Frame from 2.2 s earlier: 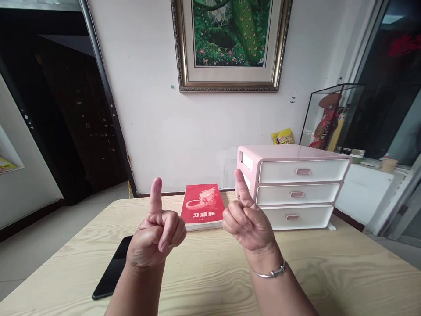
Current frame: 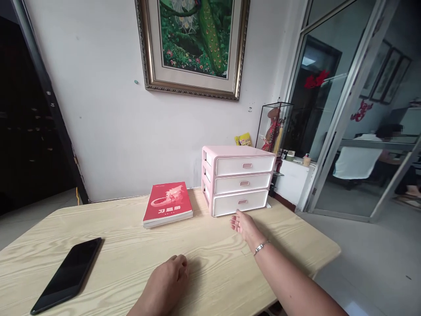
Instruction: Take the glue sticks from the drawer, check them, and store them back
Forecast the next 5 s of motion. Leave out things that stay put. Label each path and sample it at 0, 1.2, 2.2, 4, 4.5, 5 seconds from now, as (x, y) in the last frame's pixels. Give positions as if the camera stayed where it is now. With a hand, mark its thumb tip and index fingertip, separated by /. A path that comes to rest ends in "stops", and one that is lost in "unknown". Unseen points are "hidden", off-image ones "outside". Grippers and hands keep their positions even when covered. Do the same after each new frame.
white drawer with pink handle: (241, 203) (253, 215) (254, 220) stops
right hand: (234, 207)/(234, 211) (254, 218)/(253, 223) (242, 218)/(235, 206) (243, 212)/(238, 194) (244, 213)/(239, 195) (249, 212)/(242, 200)

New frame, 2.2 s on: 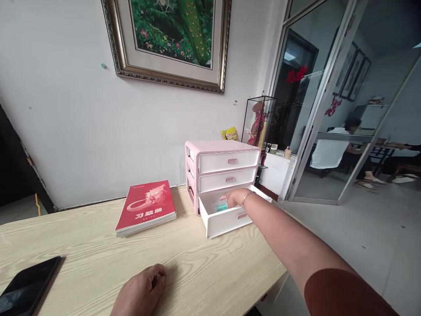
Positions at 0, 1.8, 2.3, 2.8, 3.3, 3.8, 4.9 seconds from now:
white drawer with pink handle: (236, 216) (236, 216) (236, 216) (236, 216) (236, 216) (236, 216) (233, 206)
clear plastic case: (222, 204) (222, 199) (223, 200) (225, 202) (231, 193) (261, 236) (185, 278)
right hand: (228, 216)/(221, 203) (229, 210)/(224, 192) (230, 211)/(225, 193) (234, 209)/(227, 198) (237, 202)/(232, 184) (264, 246)/(261, 222) (223, 213)/(232, 211)

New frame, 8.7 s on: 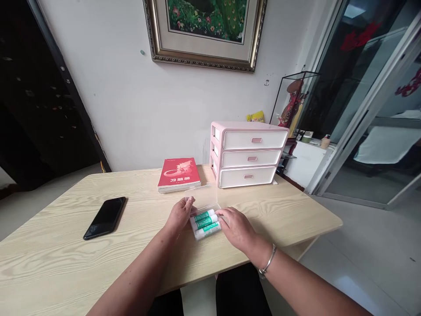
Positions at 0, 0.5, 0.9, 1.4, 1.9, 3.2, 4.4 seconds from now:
clear plastic case: (206, 223) (206, 223) (206, 223) (206, 224) (206, 225) (212, 231) (214, 226)
left hand: (195, 196)/(196, 202) (196, 201)/(199, 202) (195, 201)/(198, 204) (196, 202)/(199, 206) (196, 203)/(198, 206) (199, 204)/(200, 209) (178, 209)/(170, 205)
right hand: (220, 218)/(214, 215) (215, 220)/(209, 212) (215, 223)/(210, 213) (215, 225)/(209, 215) (215, 228)/(213, 224) (211, 240)/(214, 232) (171, 242)/(175, 210)

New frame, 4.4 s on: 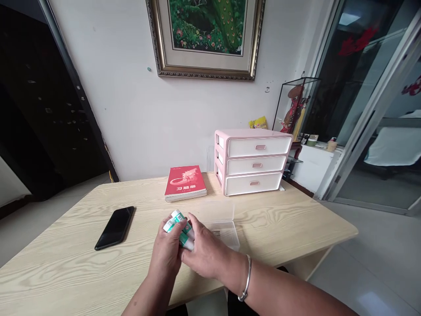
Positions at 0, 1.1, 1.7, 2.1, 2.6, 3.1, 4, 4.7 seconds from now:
clear plastic case: (222, 235) (263, 216) (268, 215) stops
green and white glue stick: hidden hidden (188, 204) (191, 204) (202, 197) (201, 201) (200, 207) (193, 202)
green and white glue stick: hidden hidden (185, 210) (185, 210) (187, 203) (185, 201) (185, 197) (185, 197)
green and white glue stick: hidden hidden (186, 216) (186, 215) (186, 209) (187, 207) (180, 205) (191, 213)
white glue stick cap: hidden hidden hidden hidden hidden hidden (176, 202) (196, 209)
left hand: (186, 218)/(178, 214) (194, 211)/(195, 198) (181, 223)/(181, 205) (179, 221)/(181, 212) (182, 214)/(183, 209) (181, 212)/(184, 204) (184, 206)/(181, 204) (195, 216)/(194, 208)
right hand: (181, 252)/(183, 219) (272, 223)/(256, 210) (205, 208)/(197, 201) (199, 208)/(194, 204) (210, 199)/(206, 196) (208, 203)/(202, 200) (198, 209)/(202, 203) (199, 200)/(195, 206)

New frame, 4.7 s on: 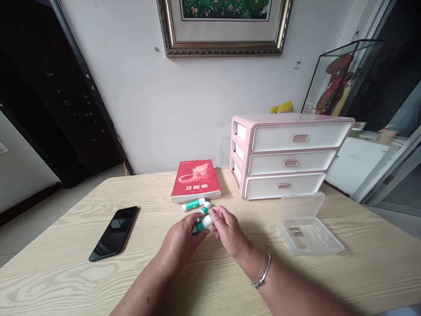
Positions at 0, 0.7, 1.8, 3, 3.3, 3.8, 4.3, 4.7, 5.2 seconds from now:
green and white glue stick: (205, 210) (205, 210) (205, 210) (214, 222) (215, 233) (207, 227) (203, 222) (205, 219) (201, 221)
green and white glue stick: (201, 226) (210, 236) (197, 210) (192, 216) (192, 216) (192, 216) (192, 216) (207, 213) (201, 208)
white glue stick cap: (208, 221) hidden (225, 211) hidden hidden (219, 213) stops
left hand: (206, 229)/(205, 217) (219, 237)/(212, 248) (193, 214)/(196, 204) (212, 228)/(211, 220) (219, 235)/(215, 238) (206, 232)/(205, 230) (202, 224)/(200, 216) (203, 223)/(206, 210) (186, 208)/(188, 200)
right hand: (212, 210)/(207, 216) (213, 222)/(206, 225) (222, 214)/(218, 205) (219, 205)/(217, 213) (216, 219)/(208, 219) (232, 202)/(230, 202) (223, 219)/(222, 208) (220, 218)/(219, 208) (222, 219)/(217, 207)

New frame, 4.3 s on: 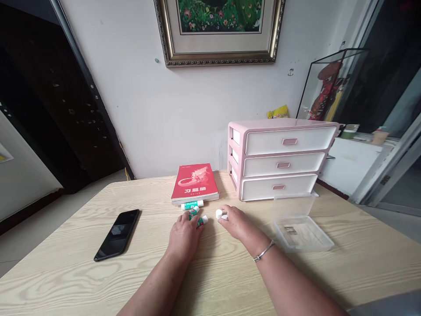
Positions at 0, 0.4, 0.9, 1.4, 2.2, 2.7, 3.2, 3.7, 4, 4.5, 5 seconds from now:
green and white glue stick: (192, 205) (192, 205) (193, 205) (194, 206) (184, 202) (209, 214) (212, 229) (209, 228) (185, 210) (194, 213) (197, 215)
green and white glue stick: (193, 212) (203, 212) (198, 207) stops
white glue stick cap: hidden hidden (200, 203) (200, 203) (193, 200) hidden hidden hidden (229, 207) (226, 210) (219, 212)
left hand: (201, 225)/(199, 217) (201, 224)/(204, 212) (185, 210)/(187, 202) (184, 212)/(188, 204) (178, 204)/(177, 201) (204, 216)/(204, 212) (215, 233)/(214, 227) (215, 230)/(215, 243) (192, 211)/(192, 214) (195, 215)/(197, 210) (202, 223)/(200, 207)
right hand: (221, 220)/(219, 209) (218, 219)/(216, 210) (220, 220)/(215, 208) (221, 219)/(217, 209) (216, 218)/(214, 207) (220, 201)/(214, 210) (213, 215)/(208, 218) (217, 214)/(209, 216) (234, 197)/(228, 196) (223, 209)/(223, 206) (215, 216)/(214, 206)

